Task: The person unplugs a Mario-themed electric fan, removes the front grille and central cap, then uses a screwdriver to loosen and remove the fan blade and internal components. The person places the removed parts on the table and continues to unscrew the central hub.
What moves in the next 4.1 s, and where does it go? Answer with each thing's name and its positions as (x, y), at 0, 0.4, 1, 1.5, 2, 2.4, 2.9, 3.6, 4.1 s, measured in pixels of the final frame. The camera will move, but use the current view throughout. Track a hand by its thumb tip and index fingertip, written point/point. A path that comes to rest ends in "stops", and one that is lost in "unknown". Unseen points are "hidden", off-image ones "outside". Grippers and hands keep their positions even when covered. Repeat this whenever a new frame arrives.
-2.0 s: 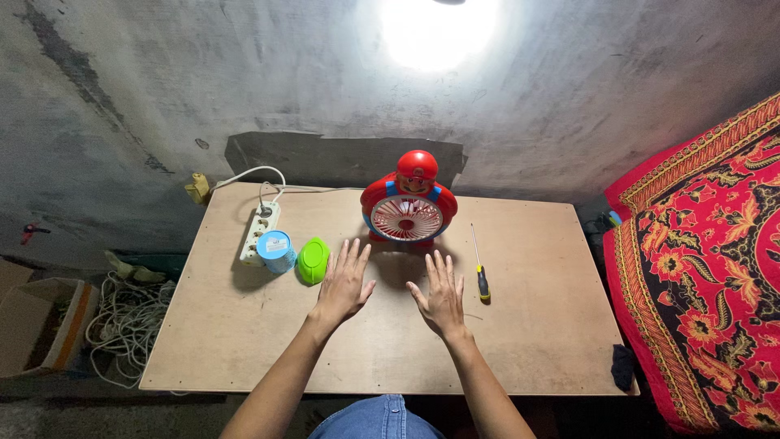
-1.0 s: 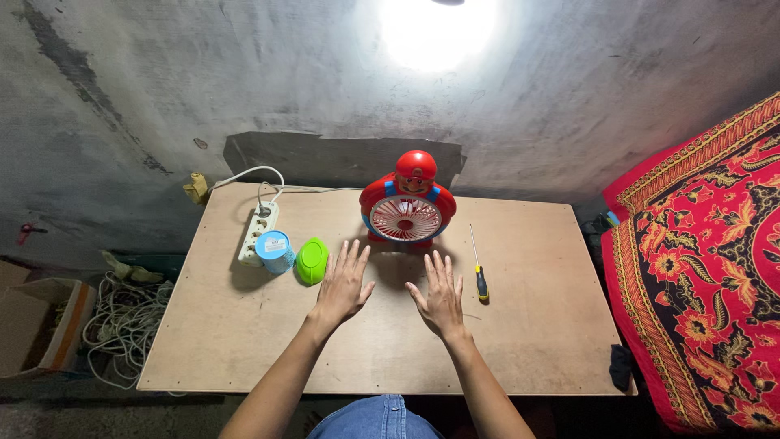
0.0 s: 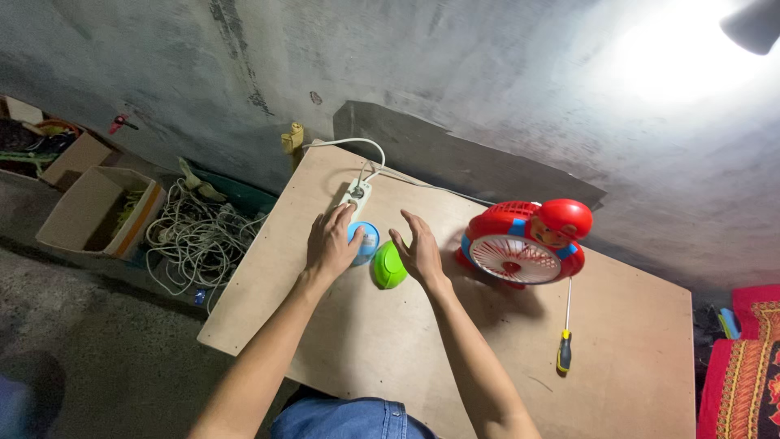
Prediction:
red and blue Mario electric fan: (522, 251) (522, 251) (522, 251) (522, 251) (522, 251) (522, 251) (509, 258) (501, 292) (481, 312)
grey power plug: (357, 191) (357, 191) (358, 192) (380, 181) stops
left hand: (360, 229)/(350, 207) (346, 208)/(336, 196) (353, 211)/(344, 198) (352, 216)/(342, 205) (359, 205)/(346, 182) (428, 231)/(419, 206) (478, 234)/(463, 207) (468, 253)/(454, 240) (451, 275)/(435, 276)
right hand: (392, 233)/(405, 211) (360, 202)/(368, 190) (359, 193)/(362, 192) (377, 180)/(382, 176) (398, 216)/(410, 209) (480, 266)/(494, 256) (543, 282)/(573, 271) (557, 306)/(563, 297) (534, 318)/(536, 316)

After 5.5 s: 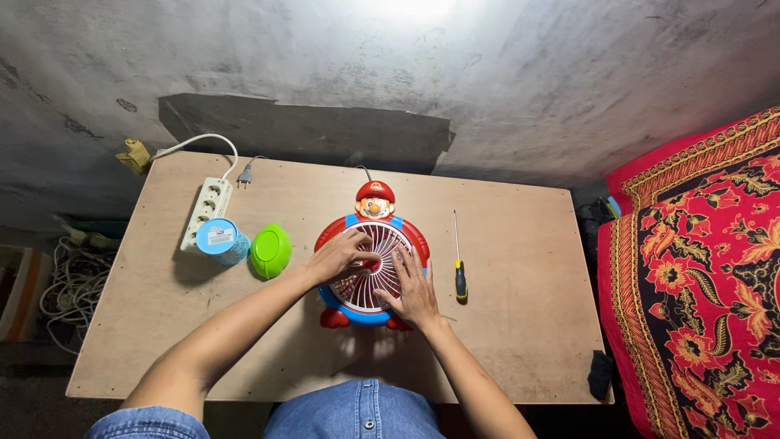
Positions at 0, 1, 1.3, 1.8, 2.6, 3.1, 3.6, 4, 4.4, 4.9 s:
left hand: (367, 274)/(379, 259) (364, 270)/(379, 260) (378, 268)/(363, 251) (364, 273)/(380, 261) (363, 269)/(385, 251) (381, 267)/(368, 252) (364, 271)/(381, 264) (380, 264)/(370, 256) (370, 274)/(380, 251) (379, 274)/(365, 248)

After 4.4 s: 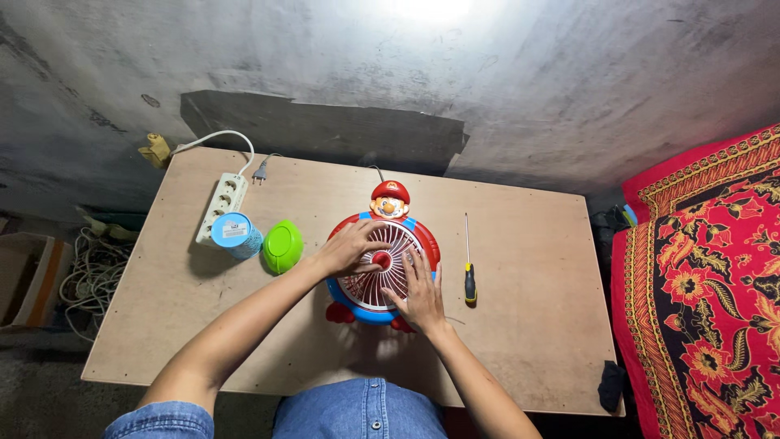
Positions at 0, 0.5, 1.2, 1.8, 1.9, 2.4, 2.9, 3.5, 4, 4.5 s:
left hand: (378, 271)/(388, 248) (386, 271)/(373, 245) (368, 269)/(389, 256) (386, 271)/(373, 246) (388, 272)/(385, 240) (382, 269)/(378, 247) (375, 266)/(391, 243) (390, 264)/(376, 244) (371, 266)/(394, 253) (390, 269)/(373, 246)

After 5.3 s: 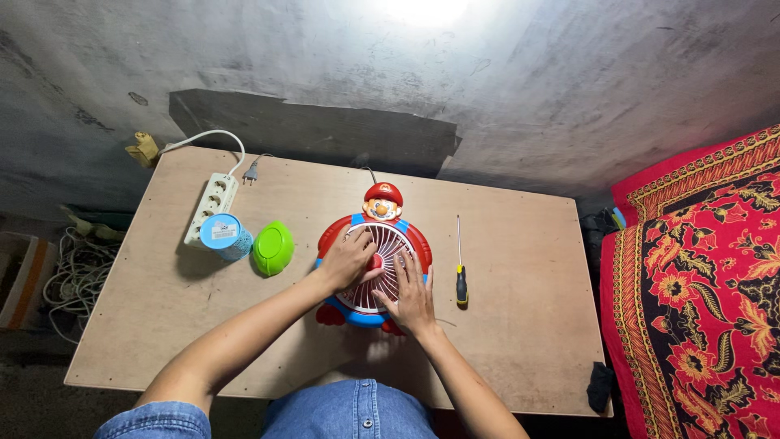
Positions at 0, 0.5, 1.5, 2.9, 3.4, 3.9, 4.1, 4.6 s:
red and blue Mario electric fan: (373, 262) (373, 264) (373, 259) (373, 259) (368, 263) (379, 255) (378, 257) (394, 251)
round red fan cap: (374, 261) (373, 264) (333, 262) (215, 305) stops
left hand: (381, 272)/(370, 250) (370, 275)/(387, 255) (323, 259)/(335, 260) (273, 267)/(267, 247) (359, 270)/(363, 248) (370, 264)/(372, 247) (384, 261)/(384, 242) (440, 265)/(442, 239)
right hand: (374, 294)/(398, 255) (374, 294)/(398, 255) (329, 280)/(337, 248) (295, 276)/(305, 252) (381, 269)/(386, 256) (387, 260)/(389, 254) (416, 253)/(421, 244) (465, 267)/(475, 263)

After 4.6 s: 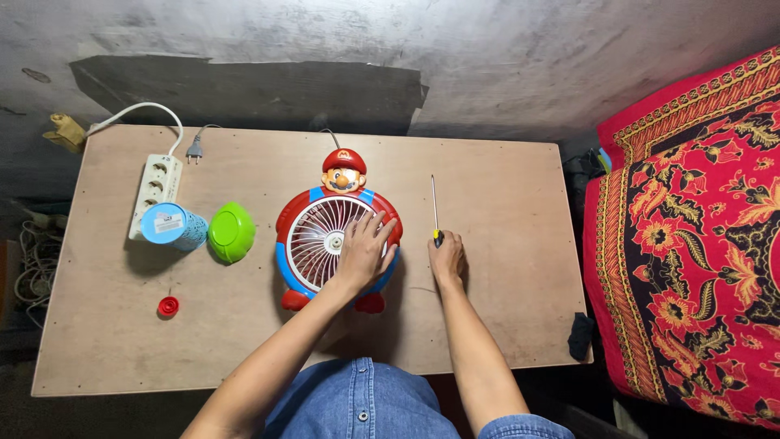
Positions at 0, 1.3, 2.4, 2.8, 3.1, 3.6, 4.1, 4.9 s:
red and blue Mario electric fan: (338, 240) (309, 254) (318, 249) (317, 247) (319, 250) (319, 251) (315, 252) (296, 258)
yellow and black screwdriver: (438, 237) (363, 190) (331, 200) (299, 218) (307, 206) hidden hidden (303, 215)
left hand: (393, 247)/(393, 219) (310, 226)/(314, 211) (322, 256)/(323, 244) (324, 253)/(326, 242) (322, 254)/(323, 244) (321, 258)/(323, 245) (320, 258)/(322, 243) (311, 242)/(326, 220)
right hand: (431, 240)/(442, 234) (362, 205)/(368, 174) (320, 213)/(321, 199) (292, 229)/(295, 186) (293, 201)/(321, 202) (304, 235)/(305, 227) (312, 228)/(316, 220) (290, 226)/(299, 207)

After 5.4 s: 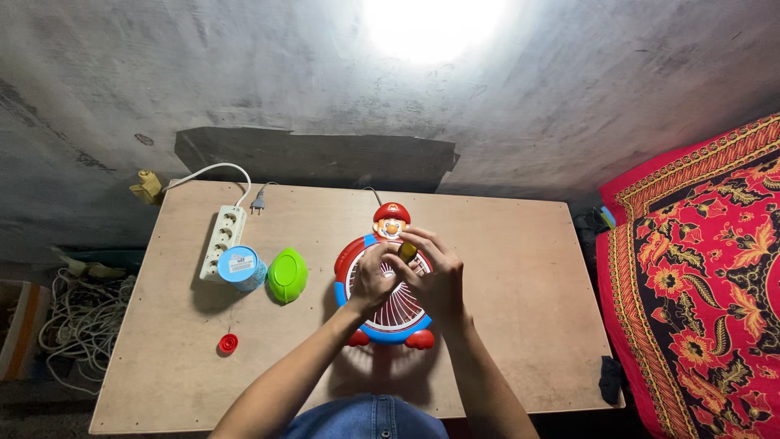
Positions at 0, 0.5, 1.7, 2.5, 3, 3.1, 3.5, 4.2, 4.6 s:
left hand: (413, 267)/(400, 254) (398, 270)/(409, 242) (405, 269)/(403, 249) (400, 269)/(400, 247) (399, 269)/(408, 243) (400, 270)/(406, 249) (404, 272)/(407, 238) (410, 267)/(406, 244) (397, 268)/(409, 246)
right hand: (392, 255)/(404, 231) (402, 255)/(400, 230) (388, 253)/(409, 233) (390, 255)/(409, 229) (404, 254)/(408, 226) (397, 255)/(413, 225) (398, 252)/(409, 228) (397, 251)/(416, 234) (408, 252)/(409, 225)

